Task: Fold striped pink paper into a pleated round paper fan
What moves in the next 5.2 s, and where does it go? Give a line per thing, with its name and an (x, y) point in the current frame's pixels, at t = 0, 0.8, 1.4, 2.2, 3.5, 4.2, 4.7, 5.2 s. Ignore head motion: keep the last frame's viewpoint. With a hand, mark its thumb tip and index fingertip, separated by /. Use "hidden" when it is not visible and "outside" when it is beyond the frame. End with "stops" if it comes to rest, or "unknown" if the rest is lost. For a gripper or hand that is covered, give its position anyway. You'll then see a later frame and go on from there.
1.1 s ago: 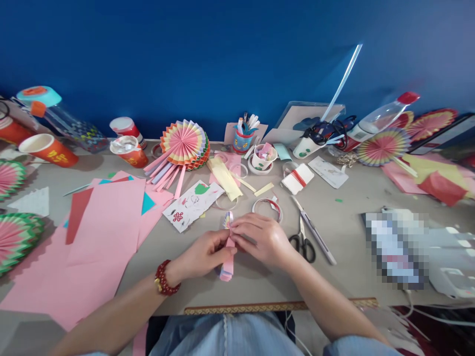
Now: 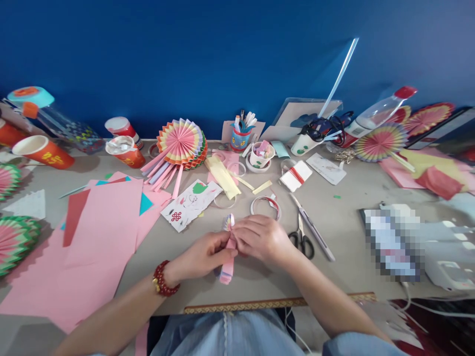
left hand: (238, 250)/(237, 256) (235, 245)/(233, 252) (236, 248)/(228, 253) (235, 249)/(238, 252) (235, 251)/(231, 256) (234, 252)/(224, 255) stops

